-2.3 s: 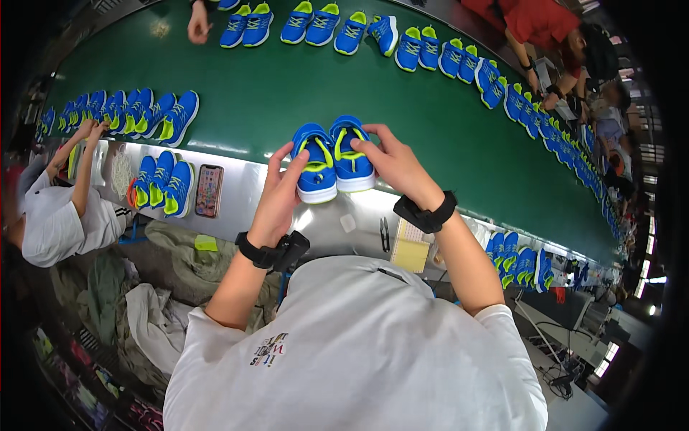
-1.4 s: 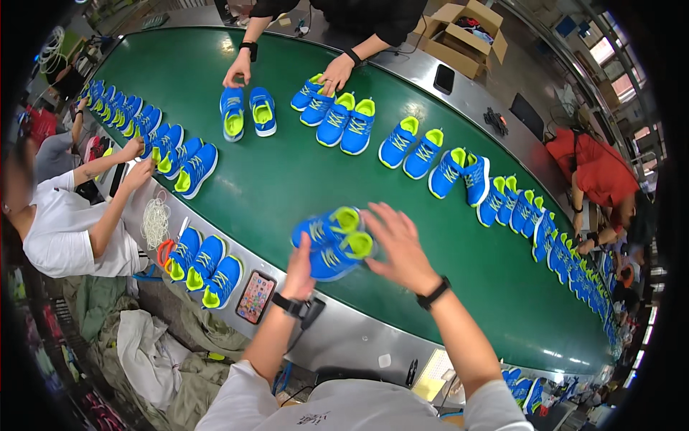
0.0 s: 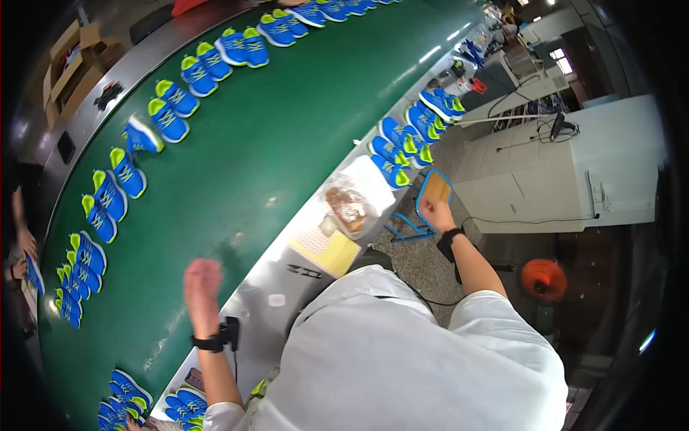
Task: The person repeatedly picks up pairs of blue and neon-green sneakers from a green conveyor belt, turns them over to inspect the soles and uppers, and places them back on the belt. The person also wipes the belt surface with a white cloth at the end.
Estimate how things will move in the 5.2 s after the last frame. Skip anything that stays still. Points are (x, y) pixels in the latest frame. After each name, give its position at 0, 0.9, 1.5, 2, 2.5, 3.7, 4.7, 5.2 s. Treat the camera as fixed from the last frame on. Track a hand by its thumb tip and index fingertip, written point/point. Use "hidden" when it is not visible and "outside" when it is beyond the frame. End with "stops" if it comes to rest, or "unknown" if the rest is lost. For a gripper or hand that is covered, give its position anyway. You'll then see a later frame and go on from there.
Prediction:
blue and neon-green sneaker: (435, 106) (434, 107) (403, 160) (278, 367) (237, 371) (242, 335) (126, 320) (76, 287)
blue and neon-green sneaker: (449, 101) (453, 101) (442, 138) (303, 322) (272, 346) (224, 310) (117, 340) (75, 306)
left hand: (194, 272)/(197, 264) (438, 112)/(420, 111) (411, 195)/(381, 175) (303, 376)/(273, 395) (253, 406)/(243, 379) (286, 370)/(218, 378) (119, 353)/(118, 339) (103, 315)/(105, 319)
right hand: (421, 210)/(421, 203) (451, 113)/(446, 107) (438, 157)/(422, 147) (343, 308)/(318, 292) (314, 339)/(282, 338) (272, 337)/(229, 299) (290, 290)/(274, 276) (329, 276)/(322, 260)

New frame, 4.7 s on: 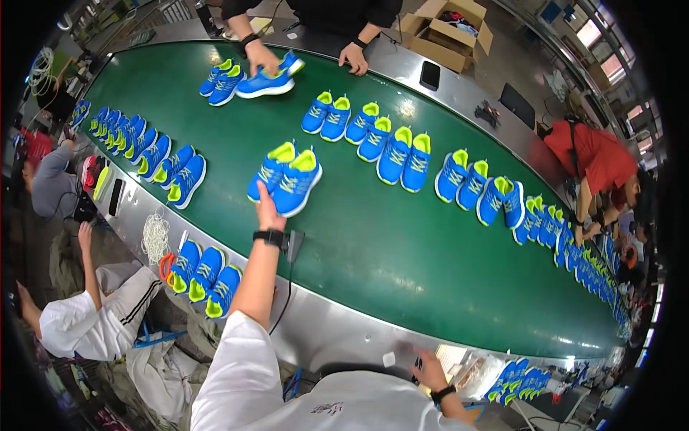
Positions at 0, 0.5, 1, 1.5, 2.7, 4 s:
blue and neon-green sneaker: (297, 183) (456, 264) stops
blue and neon-green sneaker: (271, 172) (438, 265) stops
blue and neon-green sneaker: (537, 389) (537, 389) (537, 389) (537, 389) (436, 371) (428, 385)
blue and neon-green sneaker: (543, 387) (543, 387) (543, 387) (541, 383) (493, 403) (484, 390)
left hand: (261, 180)/(275, 175) (306, 158)/(294, 156) (443, 365)/(443, 358) (503, 410)/(500, 406) (442, 412)/(450, 389) (426, 422)/(428, 381)
right hand: (411, 368)/(417, 351) (425, 388)/(433, 377) (490, 410)/(496, 405) (528, 390)/(535, 388) (487, 410)/(491, 397) (486, 397)/(486, 368)

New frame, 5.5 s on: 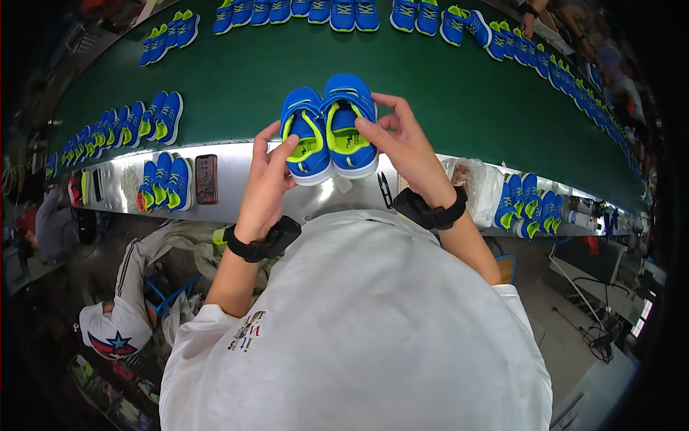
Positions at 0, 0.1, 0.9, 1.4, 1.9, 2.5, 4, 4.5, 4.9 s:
blue and neon-green sneaker: (306, 136) (298, 134) hidden hidden (277, 164) (277, 164) (237, 10) (239, 16) (240, 17)
blue and neon-green sneaker: (350, 125) (349, 120) (380, 174) (375, 166) (376, 170) (334, 146) (218, 18) (225, 25) (224, 21)
left hand: (292, 139)/(284, 126) (290, 151)/(278, 128) (338, 124)/(356, 100) (340, 143)/(339, 88) (347, 174)/(339, 96) (267, 123)/(265, 110) (241, 14)/(220, 8) (240, 18)/(225, 16) (249, 18)/(230, 14)
right hand: (358, 127)/(372, 99) (366, 142)/(372, 99) (398, 170)/(380, 139) (397, 163)/(376, 137) (392, 167)/(378, 138) (350, 155)/(352, 133) (351, 184)/(351, 163) (347, 186)/(348, 166) (341, 183)/(341, 164)

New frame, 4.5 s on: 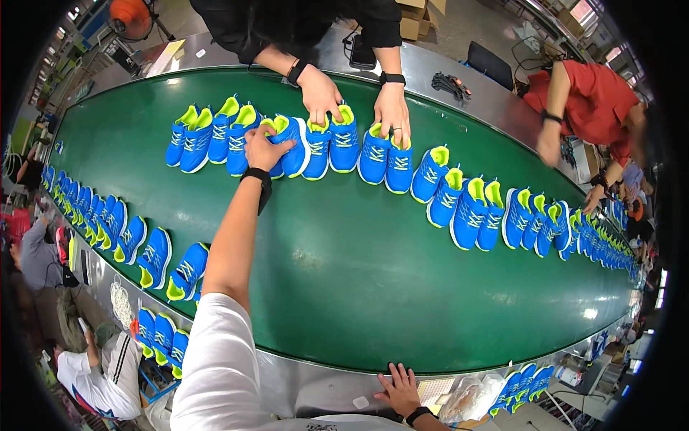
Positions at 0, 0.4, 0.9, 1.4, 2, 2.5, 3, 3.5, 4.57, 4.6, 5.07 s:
blue and neon-green sneaker: (291, 145) (293, 142) (415, 194) stops
blue and neon-green sneaker: (268, 149) (269, 138) (384, 186) stops
blue and neon-green sneaker: (538, 388) (538, 388) (538, 388) (538, 388) (538, 388) (536, 384) (541, 417) outside outside outside outside
blue and neon-green sneaker: (546, 385) (546, 385) (546, 385) (546, 385) (546, 385) (544, 387) (549, 425) outside outside outside outside
left hand: (292, 144)/(271, 130) (304, 149)/(278, 129) (286, 156)/(266, 121) (397, 368)/(399, 358) (487, 421)/(487, 416) (530, 390)/(535, 376) (531, 425)/(539, 408) outside outside outside outside
right hand: (375, 396)/(380, 376) (371, 396)/(375, 377) (362, 397)/(364, 375) (386, 386)/(396, 369) (540, 398)/(543, 396) (537, 389)/(544, 382) outside/(540, 421) outside outside outside outside

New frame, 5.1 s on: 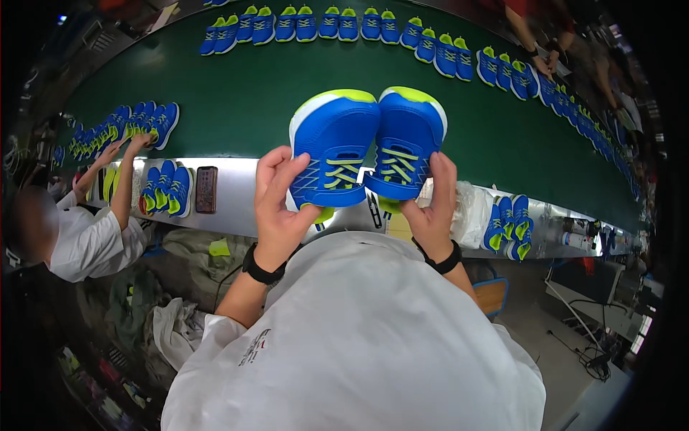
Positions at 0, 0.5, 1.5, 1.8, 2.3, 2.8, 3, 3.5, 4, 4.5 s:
blue and neon-green sneaker: (333, 151) (291, 171) (248, 172) (242, 162) (287, 173) (212, 94) (200, 74) (327, 31) stops
blue and neon-green sneaker: (407, 145) (331, 165) (290, 174) (295, 176) (262, 182) (201, 93) (186, 75) (304, 33) stops
left hand: (319, 199)/(306, 154) (295, 194)/(271, 164) (243, 188)/(245, 178) (240, 182)/(237, 168) (284, 205)/(295, 193) (213, 106)/(205, 106) (202, 87)/(193, 90) (270, 14)/(260, 16) (348, 146)/(352, 146) (519, 235)/(517, 222)
right hand: (405, 195)/(428, 150) (336, 187)/(349, 154) (294, 180)/(296, 165) (300, 185)/(303, 166) (306, 200)/(302, 176) (336, 207)/(336, 178) (332, 207)/(336, 180) (334, 201)/(336, 178) (476, 220)/(477, 218) (519, 258)/(525, 253)

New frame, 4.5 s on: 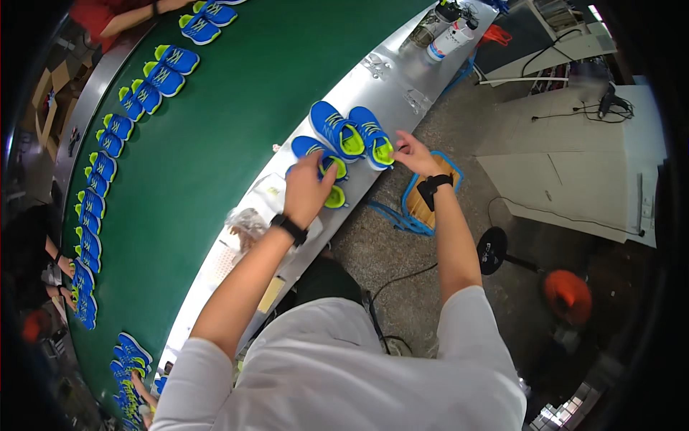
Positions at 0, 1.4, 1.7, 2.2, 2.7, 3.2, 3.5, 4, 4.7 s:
blue and neon-green sneaker: (337, 129) (137, 368) (158, 385) (163, 383) (157, 404) (159, 415) (161, 416) (171, 416) outside
blue and neon-green sneaker: (371, 137) (145, 355) (159, 372) (161, 370) (152, 389) (156, 395) (157, 392) (156, 409) (156, 430)
left hand: (331, 171)/(316, 158) (167, 385)/(144, 390) (155, 396)/(146, 378) (156, 395)/(153, 378) (182, 413)/(159, 422) (178, 422)/outside (180, 423)/outside (193, 424)/(172, 430) outside/(161, 430)
right hand: (389, 154)/(395, 133) (185, 356)/(146, 365) (158, 374)/(148, 348) (156, 374)/(151, 345) (179, 384)/(140, 388) (183, 385)/(144, 396) (184, 384)/(145, 389) (173, 373)/(163, 356) outside/(150, 417)

